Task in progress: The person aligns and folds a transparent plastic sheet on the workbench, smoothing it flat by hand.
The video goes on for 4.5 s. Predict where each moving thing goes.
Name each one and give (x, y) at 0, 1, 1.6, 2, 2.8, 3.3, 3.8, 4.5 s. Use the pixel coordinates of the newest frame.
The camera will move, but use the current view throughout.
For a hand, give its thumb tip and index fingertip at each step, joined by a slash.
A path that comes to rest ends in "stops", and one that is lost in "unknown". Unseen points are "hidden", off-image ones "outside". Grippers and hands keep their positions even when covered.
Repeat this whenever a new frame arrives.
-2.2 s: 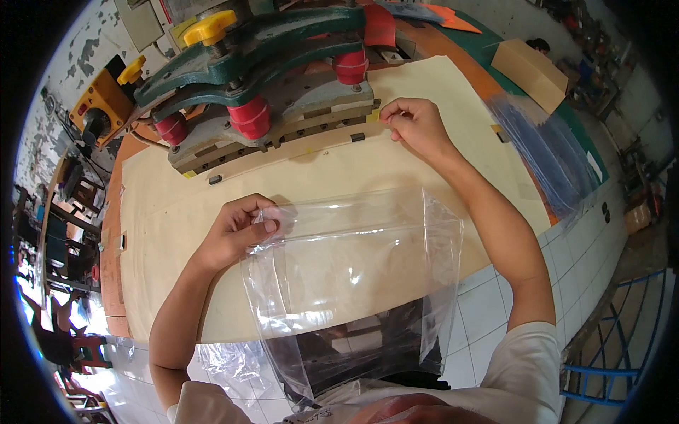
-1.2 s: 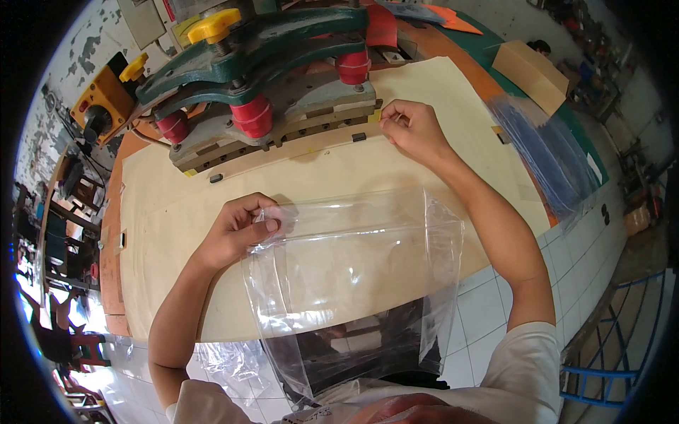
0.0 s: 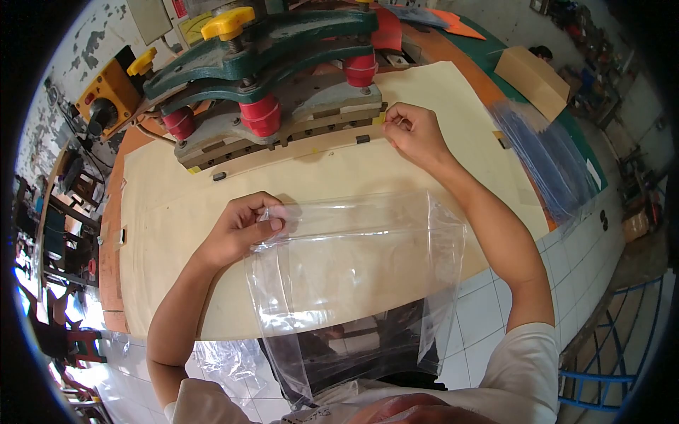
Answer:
right hand: (386, 128)/(385, 126) (385, 129)/(385, 126) (385, 129)/(389, 126) (380, 130)/(387, 125) (389, 152)/(386, 146) (370, 183)/(348, 130) (365, 186)/(351, 134) (368, 185)/(350, 137)

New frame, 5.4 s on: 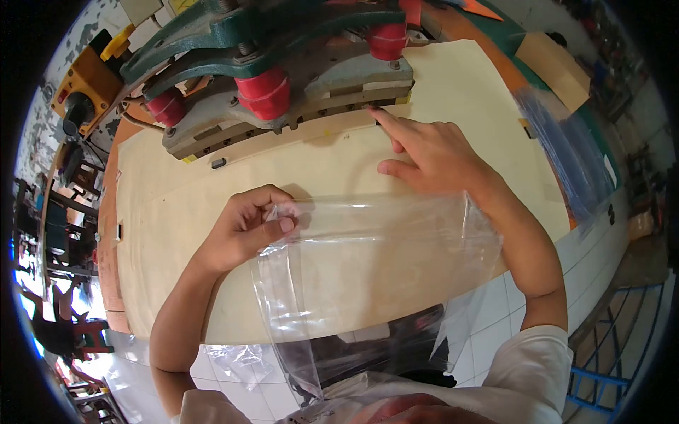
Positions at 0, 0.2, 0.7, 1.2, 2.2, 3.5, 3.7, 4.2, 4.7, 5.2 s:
right hand: (389, 169)/(377, 109) (387, 165)/(378, 116) (383, 163)/(375, 141) (384, 155)/(383, 138) (382, 158)/(383, 142) (364, 186)/(387, 179) (368, 182)/(388, 178) (372, 179)/(391, 176) (371, 180)/(390, 178) (366, 181)/(386, 179)

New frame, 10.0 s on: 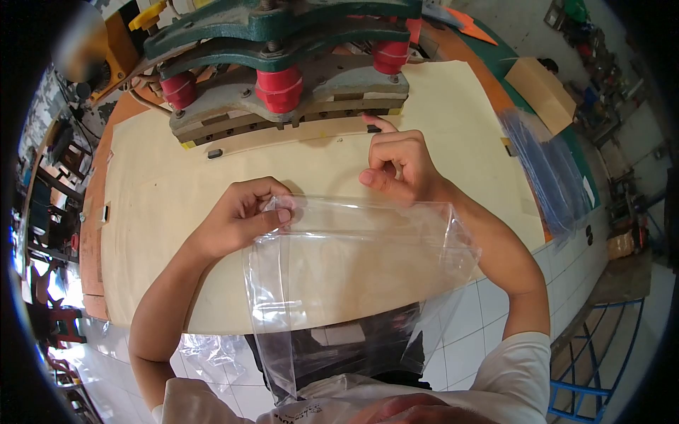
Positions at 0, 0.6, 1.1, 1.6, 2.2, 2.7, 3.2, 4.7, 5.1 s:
transparent plastic sheet: (351, 288) (350, 292) (349, 294) (349, 293) (347, 293) (347, 295) (343, 296) hidden (343, 300)
right hand: (364, 178)/(392, 176) (364, 176)/(396, 174) (350, 184)/(384, 183) (350, 185)/(382, 183) (339, 190)/(374, 183) (332, 194)/(370, 179) (364, 142)/(362, 141) (373, 133)/(365, 123) (369, 137)/(364, 133)

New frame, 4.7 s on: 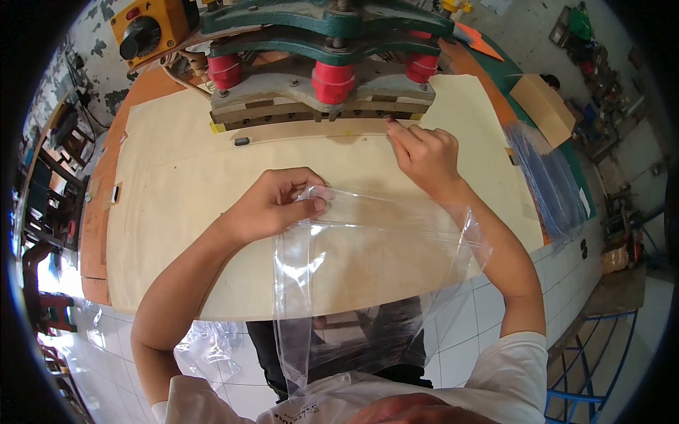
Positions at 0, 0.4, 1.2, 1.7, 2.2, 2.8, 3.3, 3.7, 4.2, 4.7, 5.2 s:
right hand: (398, 134)/(392, 125) (394, 138)/(390, 134) (396, 132)/(393, 127) (397, 132)/(394, 127) (396, 133)/(397, 134) (395, 125)/(409, 134) (396, 127)/(400, 128) (397, 126)/(399, 128) (393, 132)/(393, 133) (405, 142)/(411, 141) (555, 220)/(547, 214)

